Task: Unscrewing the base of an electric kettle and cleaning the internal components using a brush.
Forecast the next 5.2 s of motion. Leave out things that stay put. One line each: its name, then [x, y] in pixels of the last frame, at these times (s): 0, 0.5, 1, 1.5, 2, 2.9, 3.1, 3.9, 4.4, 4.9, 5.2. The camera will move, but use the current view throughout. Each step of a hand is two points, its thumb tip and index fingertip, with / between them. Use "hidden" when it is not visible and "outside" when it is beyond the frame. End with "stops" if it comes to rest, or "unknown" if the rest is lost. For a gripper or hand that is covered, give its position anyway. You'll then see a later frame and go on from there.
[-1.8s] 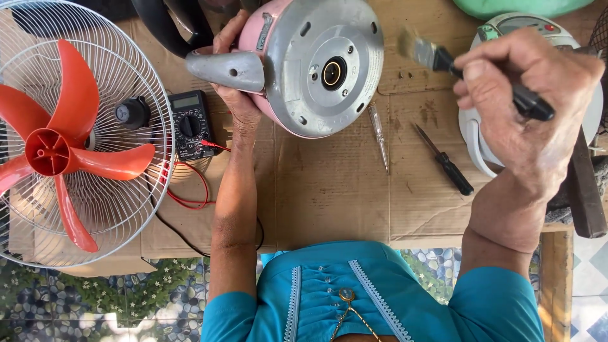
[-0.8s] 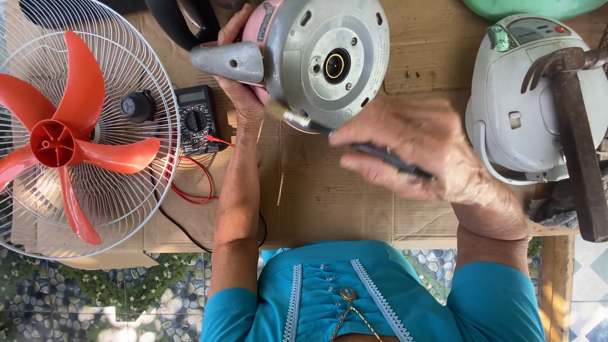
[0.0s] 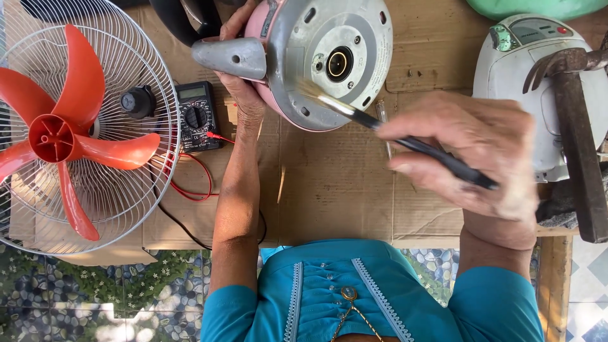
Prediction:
small paintbrush with black and grey handle: [389, 133] [461, 98] [417, 79] [401, 155] [465, 93] [414, 40] [459, 63] [419, 49] [399, 57] [396, 131] [384, 161]
right hand: [389, 167]/[387, 140] [452, 116]/[455, 89] [420, 92]/[409, 88] [401, 176]/[396, 153] [459, 97]/[467, 83] [410, 48]/[413, 34] [455, 40]/[455, 55] [409, 48]/[407, 34] [393, 75]/[399, 46] [397, 148]/[382, 137] [393, 182]/[378, 169]

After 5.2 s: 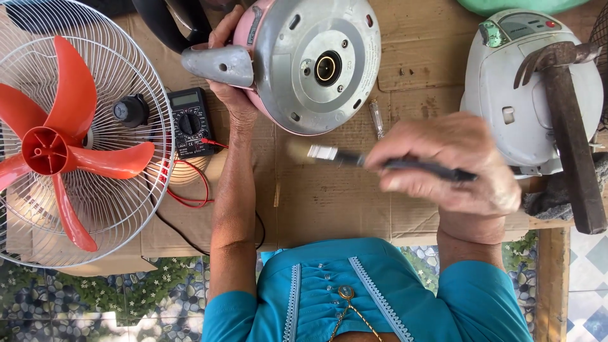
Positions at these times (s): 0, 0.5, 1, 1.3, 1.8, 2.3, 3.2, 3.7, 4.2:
small paintbrush with black and grey handle: [378, 161] [443, 90] [415, 135] [420, 128] [410, 147] [464, 83] [425, 63] [455, 56] [447, 41]
left hand: [209, 70]/[236, 13] [208, 84]/[234, 15] [209, 85]/[234, 14] [208, 81]/[236, 15] [207, 83]/[234, 13] [228, 57]/[236, 13] [211, 75]/[238, 11] [219, 58]/[238, 14] [214, 76]/[240, 13]
right hand: [388, 182]/[372, 169] [442, 96]/[438, 83] [410, 151]/[400, 134] [416, 149]/[412, 128] [404, 170]/[404, 146] [456, 85]/[465, 68] [429, 64]/[426, 44] [480, 49]/[464, 34] [478, 15]/[453, 12]

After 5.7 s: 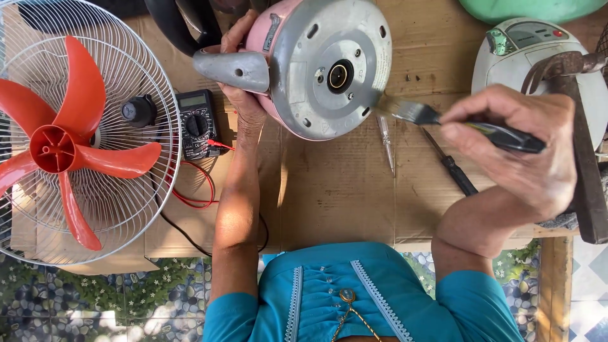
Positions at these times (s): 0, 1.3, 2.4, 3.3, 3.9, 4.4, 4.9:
pink electric kettle with grey base: [312, 68] [311, 69] [318, 71] [323, 67] [324, 68] [323, 70] [318, 71]
small paintbrush with black and grey handle: [454, 122] [441, 149] [393, 136] [368, 172] [407, 131] [461, 52] [425, 160]
left hand: [221, 80]/[249, 17] [229, 67]/[248, 19] [235, 90]/[252, 20] [245, 87]/[256, 19] [248, 71]/[258, 17] [249, 67]/[259, 19] [242, 74]/[254, 20]
right hand: [447, 132]/[447, 120] [434, 155]/[436, 146] [387, 155]/[388, 139] [360, 184]/[364, 178] [404, 166]/[398, 151] [450, 50]/[458, 45] [421, 178]/[424, 163]

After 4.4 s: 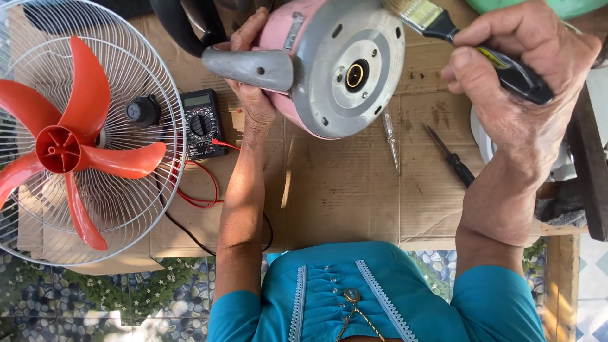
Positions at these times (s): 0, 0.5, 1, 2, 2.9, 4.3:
pink electric kettle with grey base: [325, 66] [320, 68] [309, 76] [307, 80] [309, 75] [308, 74]
small paintbrush with black and grey handle: [465, 46] [429, 157] [423, 136] [420, 145] [417, 152] [417, 152]
clear-handled tester screwdriver: [390, 140] [390, 140] [390, 140] [390, 140] [493, 49] [437, 47]
left hand: [250, 64]/[259, 16] [243, 72]/[254, 17] [234, 76]/[248, 23] [225, 109]/[245, 27] [222, 107]/[243, 25] [227, 95]/[243, 26]
right hand: [454, 44]/[462, 39] [425, 175]/[427, 159] [436, 168]/[413, 147] [407, 153]/[413, 143] [513, 48]/outside [453, 48]/[502, 17]

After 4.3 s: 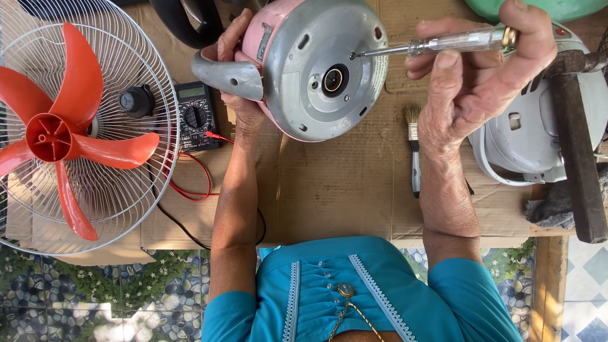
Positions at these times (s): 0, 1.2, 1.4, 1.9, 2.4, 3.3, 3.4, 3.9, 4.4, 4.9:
pink electric kettle with grey base: [308, 69] [306, 63] [310, 63] [313, 59] [309, 57] [319, 67] stops
clear-handled tester screwdriver: [437, 45] [417, 64] [423, 59] [424, 50] [420, 45] [436, 61] [435, 61] [433, 62] [430, 64] [436, 62]
left hand: [226, 87]/[244, 18] [225, 71]/[243, 13] [222, 73]/[248, 12] [229, 83]/[267, 33] [221, 75]/[249, 11] [242, 83]/[259, 16] [241, 77]/[258, 15] [245, 73]/[256, 14] [240, 73]/[257, 14] [245, 72]/[257, 13]
right hand: [453, 47]/[503, 18] [421, 60]/[447, 79] [430, 54]/[452, 70] [421, 43]/[459, 58] [405, 44]/[460, 53] [429, 63]/[461, 75] [433, 64]/[461, 66] [426, 67]/[451, 68] [455, 40]/[441, 54] [441, 62]/[465, 80]

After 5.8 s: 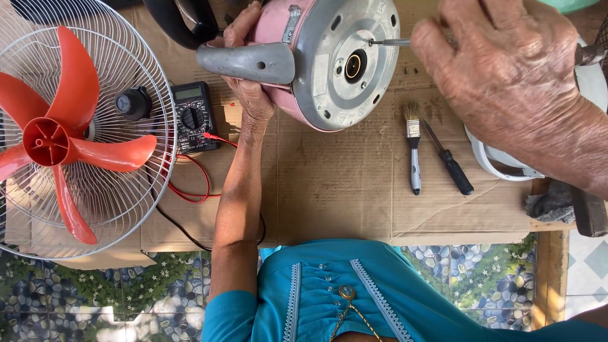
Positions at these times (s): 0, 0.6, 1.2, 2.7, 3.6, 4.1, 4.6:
clear-handled tester screwdriver: [432, 43] [434, 43] [436, 43] [437, 41] [433, 53] [417, 45] [380, 30]
left hand: [244, 87]/[253, 14] [241, 79]/[251, 13] [241, 84]/[251, 12] [241, 83]/[251, 12] [254, 57]/[251, 10] [261, 55]/[250, 9] [244, 79]/[252, 11]
right hand: [468, 14]/[455, 43] [435, 68]/[462, 31] [430, 44]/[466, 50] [456, 40]/[463, 31] [427, 57]/[442, 43] [403, 41]/[415, 47] [376, 27]/[384, 28]

